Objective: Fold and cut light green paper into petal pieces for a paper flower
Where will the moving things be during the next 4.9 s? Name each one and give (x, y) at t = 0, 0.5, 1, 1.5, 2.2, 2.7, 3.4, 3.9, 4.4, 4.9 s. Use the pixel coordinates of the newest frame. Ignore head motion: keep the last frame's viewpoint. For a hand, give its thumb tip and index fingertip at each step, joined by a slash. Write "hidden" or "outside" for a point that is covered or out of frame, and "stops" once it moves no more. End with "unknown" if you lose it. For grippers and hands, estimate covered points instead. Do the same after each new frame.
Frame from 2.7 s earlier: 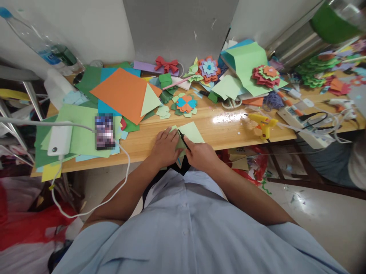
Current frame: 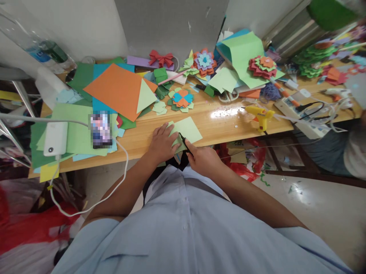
black utility knife: (186, 147) (188, 149) (189, 151) (190, 153) (192, 157) (194, 159) (196, 162) (196, 155) (218, 126) (224, 115)
right hand: (189, 154)/(186, 140) (191, 157)/(188, 142) (191, 159)/(189, 145) (192, 162)/(190, 148) (194, 165)/(192, 151) (196, 168)/(193, 154) (198, 171)/(195, 155) (197, 164)/(195, 149) (219, 135)/(222, 131) (228, 120)/(229, 116)

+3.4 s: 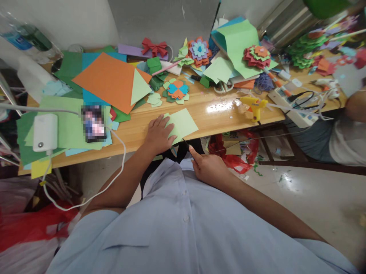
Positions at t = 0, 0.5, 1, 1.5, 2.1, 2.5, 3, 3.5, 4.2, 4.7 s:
black utility knife: (192, 152) (192, 145) (212, 117) (219, 105) (224, 109) stops
light green folded paper: (181, 125) (180, 125) (180, 125) (180, 126) (179, 126) (178, 128) (178, 135) (178, 142) (179, 142) (175, 130)
light green paper strip: hidden hidden hidden hidden (163, 123) (161, 129) (142, 121) stops
left hand: (174, 136)/(174, 127) (176, 137)/(173, 127) (175, 137)/(174, 127) (175, 138)/(173, 127) (177, 147)/(174, 126) (159, 140)/(163, 136) (160, 144)/(159, 135) unknown
right hand: (195, 161)/(191, 147) (193, 155)/(191, 140) (214, 125)/(217, 122) (222, 111)/(224, 108) (187, 143)/(183, 128) (188, 141)/(183, 130) (192, 140)/(186, 135) (195, 141)/(186, 139) (197, 147)/(186, 139) (196, 141)/(195, 127)

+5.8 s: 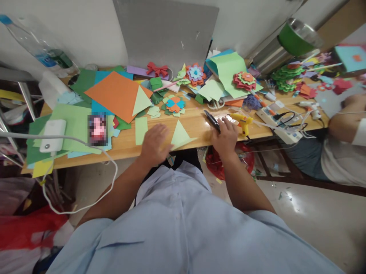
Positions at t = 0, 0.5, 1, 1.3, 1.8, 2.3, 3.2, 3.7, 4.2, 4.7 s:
black utility knife: (213, 122) (216, 125) (212, 137) (204, 151) (197, 151) (197, 155) (196, 155) (193, 155) (191, 155) (186, 156)
light green folded paper: (178, 136) (182, 143) (181, 142) (177, 138) (176, 138) (174, 137) (176, 139) stops
left hand: (172, 145)/(171, 130) (175, 163)/(181, 143) (172, 151)/(176, 149) (171, 145)/(171, 146) (169, 145)/(169, 147) (168, 140)/(169, 125) (174, 141)/(182, 138) (173, 142)/(182, 141) stops
right hand: (212, 130)/(214, 121) (217, 132)/(218, 123) (210, 143)/(212, 138) (204, 154)/(204, 152) (200, 152)/(205, 160) (198, 155)/(201, 161) (198, 154)/(200, 160) (196, 155)/(197, 160) (195, 156)/(196, 161) (189, 157)/(192, 163)

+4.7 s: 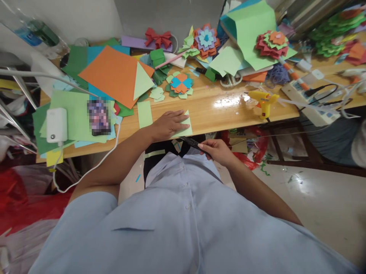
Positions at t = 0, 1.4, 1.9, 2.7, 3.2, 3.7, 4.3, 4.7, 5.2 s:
black utility knife: (194, 144) (208, 131) (229, 111) (222, 97) (227, 104) stops
left hand: (181, 128)/(189, 128) (179, 127)/(188, 126) (175, 138)/(178, 127) (175, 140)/(177, 126) (169, 138)/(175, 133) (165, 132)/(172, 128) (173, 138)/(176, 128) (174, 140)/(177, 129) (174, 140)/(179, 136)
right hand: (198, 144)/(201, 150) (215, 137)/(212, 138) (231, 113)/(230, 127) (215, 112)/(214, 103) (194, 136)/(185, 123) (188, 132)/(186, 116) (227, 81)/(232, 84) (222, 73)/(229, 73) (188, 140)/(182, 130)

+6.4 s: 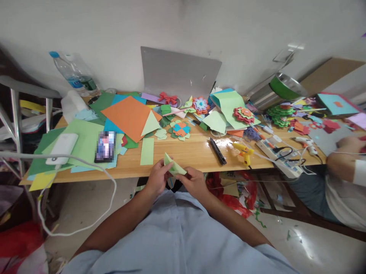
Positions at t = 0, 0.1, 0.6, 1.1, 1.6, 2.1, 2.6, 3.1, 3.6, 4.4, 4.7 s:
light green folded paper: (173, 165) (174, 165) (180, 164) (178, 164) (183, 157) (184, 158) (185, 161) (183, 163) stops
left hand: (174, 161)/(172, 158) (174, 162)/(172, 160) (174, 164)/(174, 161) (171, 165)/(173, 161) (153, 148)/(152, 141) (163, 139)/(162, 128) (178, 174)/(181, 166) (176, 173)/(178, 172) (176, 177)/(178, 173) (176, 170)/(179, 165) (174, 166)/(175, 155)
right hand: (176, 173)/(181, 178) (178, 172)/(182, 176) (187, 166)/(190, 168) (187, 164)/(190, 167) (192, 155)/(194, 160) (192, 156)/(194, 160) (193, 161)/(195, 150) (188, 179)/(185, 166) (192, 174)/(184, 172) (190, 171)/(187, 170) (189, 166)/(188, 166)

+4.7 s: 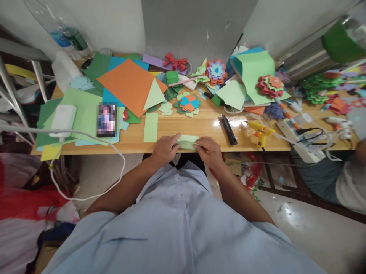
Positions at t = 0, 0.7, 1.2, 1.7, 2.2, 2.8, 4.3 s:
light green folded paper: (188, 142) (185, 148) (189, 149) (188, 150) (191, 151) (192, 155) (192, 156)
left hand: (179, 145)/(181, 134) (177, 154)/(179, 145) (181, 160)/(167, 133) (185, 152)/(179, 137) (188, 154)/(181, 137) (188, 153)/(183, 140) (186, 153)/(185, 149)
right hand: (195, 145)/(194, 146) (192, 158)/(192, 149) (195, 159)/(194, 163) (197, 155)/(198, 155) (199, 152)/(204, 147) (199, 151)/(198, 151) (202, 150)/(200, 153)

